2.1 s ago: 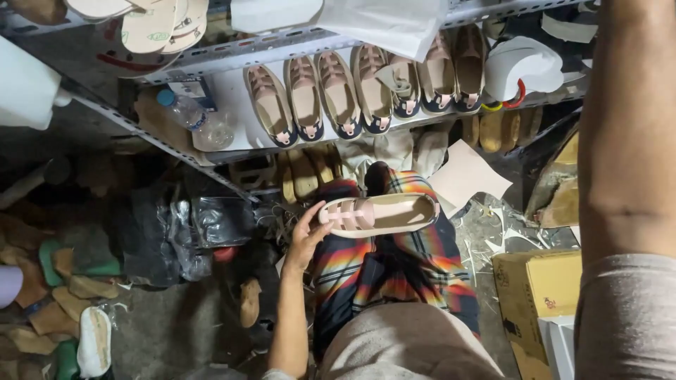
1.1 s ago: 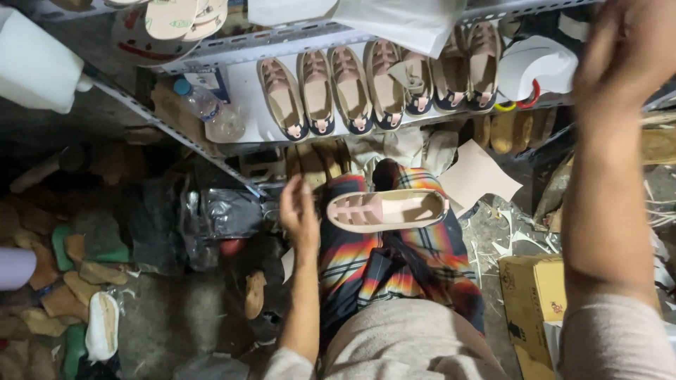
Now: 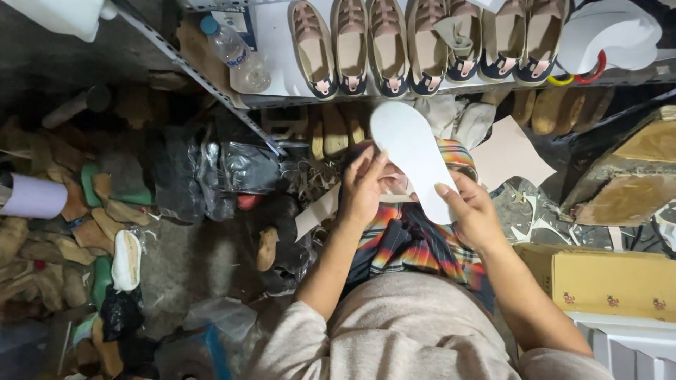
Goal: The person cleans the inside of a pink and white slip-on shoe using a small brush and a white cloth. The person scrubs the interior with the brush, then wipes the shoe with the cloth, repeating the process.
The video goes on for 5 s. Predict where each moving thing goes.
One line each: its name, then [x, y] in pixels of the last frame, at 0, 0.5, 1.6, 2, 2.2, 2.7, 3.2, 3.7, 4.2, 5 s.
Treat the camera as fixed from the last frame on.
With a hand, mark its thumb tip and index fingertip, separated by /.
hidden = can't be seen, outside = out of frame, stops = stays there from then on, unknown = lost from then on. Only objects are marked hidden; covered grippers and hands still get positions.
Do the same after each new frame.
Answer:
beige insole with white backing: hidden hidden [398, 175] [394, 175] [395, 182] [395, 168] [405, 157] [407, 173] [465, 156] [438, 173]
beige insole with white backing: [416, 160] [418, 156] [410, 147] hidden hidden hidden hidden hidden hidden hidden
left hand: [384, 152]/[383, 141] [395, 160]/[395, 144] [404, 182]/[404, 170] [383, 172]/[394, 151] [378, 173]/[383, 153] [381, 170]/[380, 174] [390, 160]/[389, 157] [354, 168]/[354, 165] [344, 164]/[347, 158] [351, 174]/[350, 164]
right hand: [436, 187]/[429, 172] [444, 177]/[435, 167] [427, 191]/[423, 182] outside unknown

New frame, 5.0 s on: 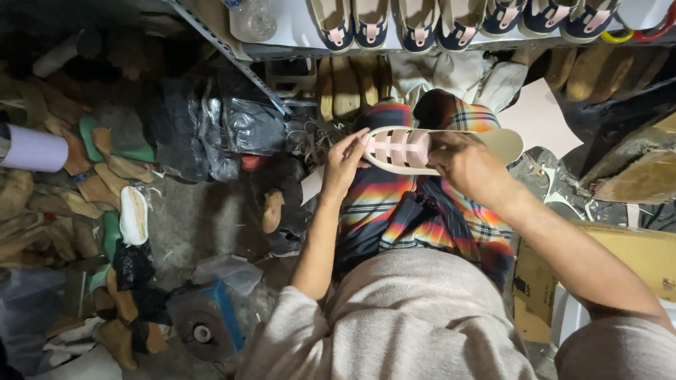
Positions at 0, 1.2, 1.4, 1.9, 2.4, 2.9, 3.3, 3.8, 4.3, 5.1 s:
pink and white slip-on shoe: [425, 152] [453, 139] [451, 148] [453, 153] [463, 157] [477, 192] [480, 194] [474, 195] [483, 190] [486, 196]
beige insole with white backing: [465, 144] [456, 152] [460, 153] [458, 157] [455, 157] [452, 171] [455, 169] [456, 170] [461, 167] [452, 177]
left hand: [367, 140]/[365, 129] [376, 138]/[379, 125] [453, 180]/[447, 163] [431, 173]/[432, 172] [387, 126]/[383, 115] [413, 164]/[443, 205] [421, 167]/[443, 183] [426, 184]/[441, 190] [428, 175]/[441, 182] [425, 172]/[436, 190]
right hand: [431, 167]/[432, 161] [512, 150]/[496, 130] [492, 193]/[488, 157] [492, 175]/[509, 169] [502, 176]/[497, 148] [511, 175]/[492, 144] [494, 157]/[496, 138] [491, 155]/[490, 144] [500, 151]/[492, 143] [475, 180]/[465, 172]

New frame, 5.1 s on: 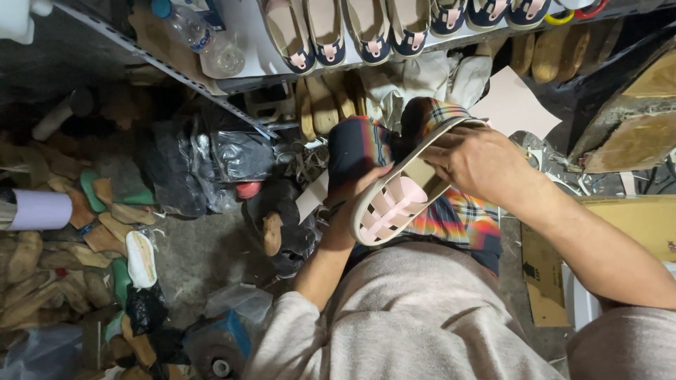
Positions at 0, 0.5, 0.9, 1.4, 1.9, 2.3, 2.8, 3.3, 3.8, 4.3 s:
beige insole with white backing: [421, 171] [427, 159] [434, 159] [430, 159] [427, 166] [428, 168] [429, 171] [431, 160] [424, 159] [433, 162]
left hand: [396, 171]/[411, 187] [398, 164]/[424, 184] [403, 163]/[439, 189] [400, 158]/[417, 173] [394, 161]/[407, 177] [398, 163]/[410, 178] [403, 167]/[411, 180] [406, 162]/[417, 176] [402, 161]/[417, 175] [404, 175]/[418, 182]
right hand: [442, 171]/[432, 164] [479, 113]/[475, 111] [469, 134]/[494, 144] [472, 138]/[471, 132] [448, 188]/[454, 187] [449, 191]/[452, 194] [446, 195]/[455, 197] [446, 200]/[447, 200] [430, 213]/[426, 166] [450, 193]/[446, 138]

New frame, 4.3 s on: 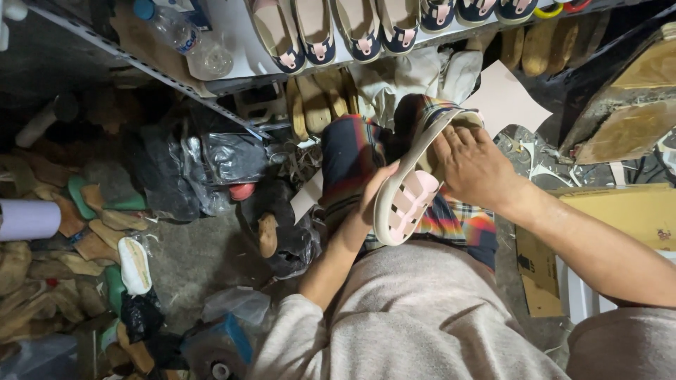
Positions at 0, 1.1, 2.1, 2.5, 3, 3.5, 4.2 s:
pink and white slip-on shoe: [421, 174] [406, 161] [403, 149] [418, 146] [413, 141] [407, 133] [407, 133]
beige insole with white backing: [426, 159] [415, 145] [416, 141] [428, 140] [422, 139] [415, 119] [417, 118]
left hand: [396, 173]/[411, 180] [386, 154]/[412, 166] [366, 130]/[403, 152] [352, 159]/[370, 122] [339, 166]/[368, 125] [316, 131]/[371, 128] [320, 136]/[372, 134]
right hand: [443, 190]/[438, 135] [441, 170]/[412, 154] [429, 179]/[432, 178] [423, 174]/[427, 161] [435, 146]/[427, 150] [488, 120]/[478, 109] [481, 124]/[472, 109]

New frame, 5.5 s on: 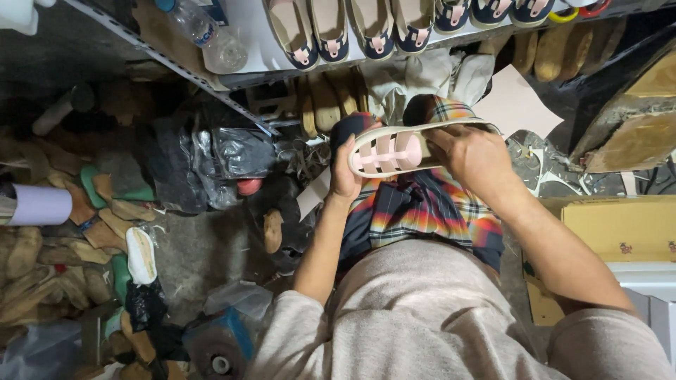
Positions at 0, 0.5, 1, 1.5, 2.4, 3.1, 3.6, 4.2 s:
pink and white slip-on shoe: [424, 148] [422, 149] [428, 143] [429, 150] [423, 151] [431, 145] [425, 136] [434, 180]
beige insole with white backing: [430, 150] [428, 150] [433, 143] [432, 152] [431, 150] [433, 151] [436, 130] [440, 165]
left hand: [355, 134]/[373, 122] [350, 131]/[376, 118] [354, 131]/[384, 120] [359, 132]/[379, 122] [351, 132]/[373, 123] [349, 146]/[372, 123] [350, 139]/[367, 122] [381, 147]/[423, 149]
right hand: [434, 150]/[438, 143] [439, 140]/[443, 139] [439, 146]/[436, 146] [430, 145]/[437, 137] [427, 174]/[435, 142] [427, 186]/[436, 164] [437, 172]/[443, 144] [473, 116]/[465, 100]

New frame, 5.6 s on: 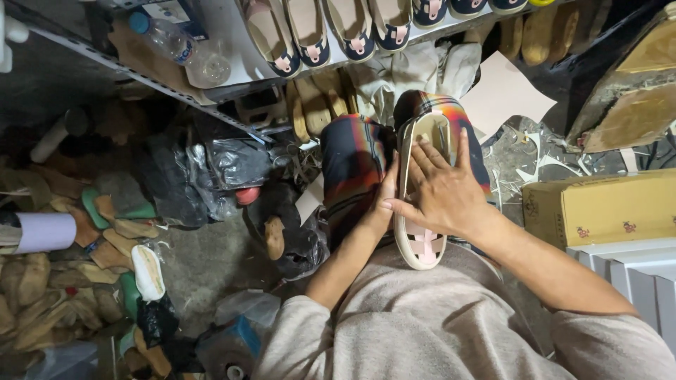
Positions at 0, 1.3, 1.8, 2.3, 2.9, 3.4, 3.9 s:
beige insole with white backing: [425, 142] [414, 181] [414, 183] [413, 178] stops
left hand: [406, 142]/[410, 139] [398, 147]/[427, 153] [404, 152]/[429, 159] [405, 137]/[403, 153] [393, 151]/[413, 147] [403, 152]/[428, 151] [408, 134]/[425, 158]
right hand: [381, 203]/[406, 153] [425, 190]/[415, 192] [424, 174]/[415, 166] [433, 166]/[433, 163] [433, 175]/[424, 170] [433, 155]/[422, 148] [430, 155]/[420, 149]

